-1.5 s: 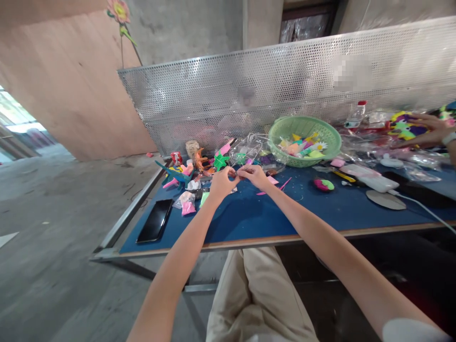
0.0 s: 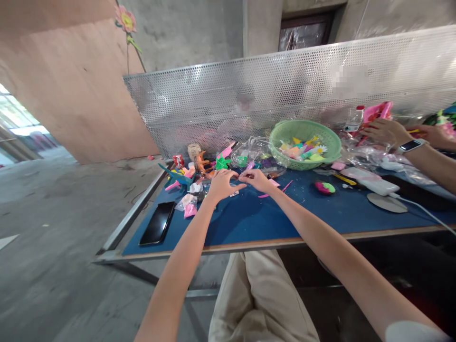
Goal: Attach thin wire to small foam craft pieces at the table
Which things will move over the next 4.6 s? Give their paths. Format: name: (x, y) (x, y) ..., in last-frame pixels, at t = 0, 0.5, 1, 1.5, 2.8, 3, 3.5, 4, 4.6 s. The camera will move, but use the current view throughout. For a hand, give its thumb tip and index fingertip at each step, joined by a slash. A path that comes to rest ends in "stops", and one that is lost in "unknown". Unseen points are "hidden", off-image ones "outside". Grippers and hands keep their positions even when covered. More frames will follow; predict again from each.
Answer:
thin silver wire: (238, 178) (238, 177) (241, 175) (237, 175) (238, 167) (239, 172) stops
left hand: (243, 185)/(239, 178) (241, 182)/(239, 182) (238, 178)/(238, 178) (236, 175)/(238, 176) (236, 172)/(238, 172) (237, 177)/(238, 175) (236, 178)/(235, 174) (240, 178)/(236, 165) (236, 172)/(235, 170)
right hand: (239, 179)/(239, 180) (238, 178)/(240, 181) (246, 167)/(246, 173) (286, 148)/(294, 137) (242, 171)/(242, 168) (242, 174)/(240, 171) (234, 175)/(236, 173) (236, 175)/(237, 177) (239, 177)/(241, 180)

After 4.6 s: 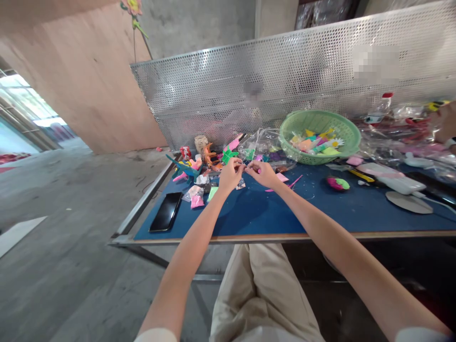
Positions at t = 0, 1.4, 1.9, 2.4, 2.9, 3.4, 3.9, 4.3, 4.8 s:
right hand: (245, 169)/(247, 172) (244, 168)/(244, 169) (246, 170)/(243, 171) (248, 166)/(245, 170) (248, 163)/(245, 164) (252, 161)/(249, 162) (250, 164)/(247, 165) stops

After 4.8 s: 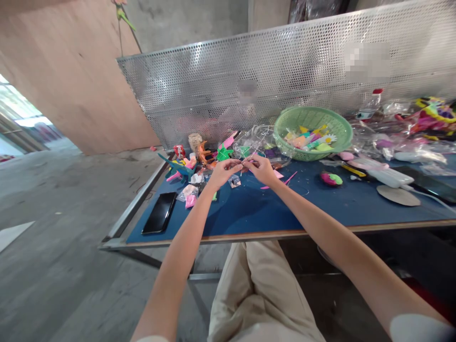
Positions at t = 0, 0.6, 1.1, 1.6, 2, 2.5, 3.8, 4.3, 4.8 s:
left hand: (243, 166)/(243, 164) (242, 165)/(240, 164) (236, 159)/(236, 159) (234, 156)/(237, 160) (238, 158)/(240, 162) (237, 158)/(239, 161) (242, 169)/(239, 169) (237, 169)/(237, 170) (236, 168)/(236, 167)

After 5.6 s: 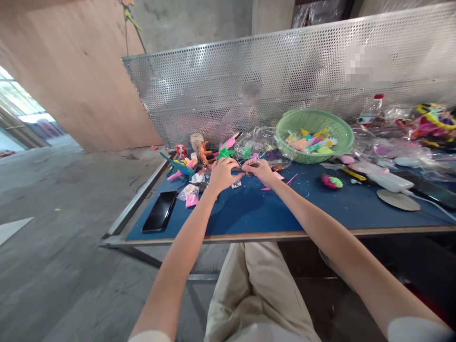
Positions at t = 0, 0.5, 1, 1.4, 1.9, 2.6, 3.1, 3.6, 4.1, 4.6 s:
left hand: (243, 174)/(240, 170) (239, 170)/(239, 169) (239, 168)/(243, 166) (240, 167)/(239, 165) (239, 165)/(230, 161) (242, 167)/(235, 160) (242, 167)/(241, 165) (248, 174)/(243, 172) (244, 168)/(241, 167) (229, 162)/(231, 169)
right hand: (243, 167)/(244, 169) (242, 167)/(242, 169) (242, 169)/(242, 169) (240, 169)/(240, 169) (241, 168)/(242, 169) (243, 164)/(245, 166) (247, 164)/(247, 167) (245, 168)/(246, 169) (249, 163)/(246, 165) (258, 152)/(250, 158)

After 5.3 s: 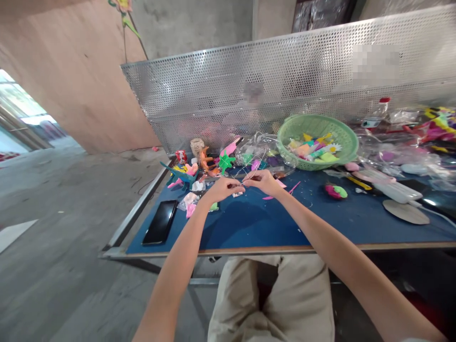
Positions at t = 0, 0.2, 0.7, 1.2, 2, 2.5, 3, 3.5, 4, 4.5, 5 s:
thin silver wire: (242, 182) (243, 183) (243, 182) (242, 179) (242, 178) (241, 177) (241, 173) (241, 178) (242, 177) stops
left hand: (245, 189)/(243, 192) (246, 189)/(243, 192) (243, 189)/(242, 186) (245, 187)/(240, 185) (242, 184)/(241, 180) (240, 181)/(238, 180) (236, 174)/(238, 174) (238, 175)/(241, 182) (241, 179)/(244, 177) (241, 175)/(242, 174) (244, 177)/(240, 174)
right hand: (243, 182)/(243, 182) (244, 183)/(243, 183) (244, 183)/(244, 183) (245, 179)/(244, 181) (242, 176)/(244, 180) (241, 176)/(244, 181) (246, 173)/(248, 178) (243, 179)/(242, 182) (243, 180)/(242, 181) (245, 175)/(245, 178) (245, 174)/(246, 176)

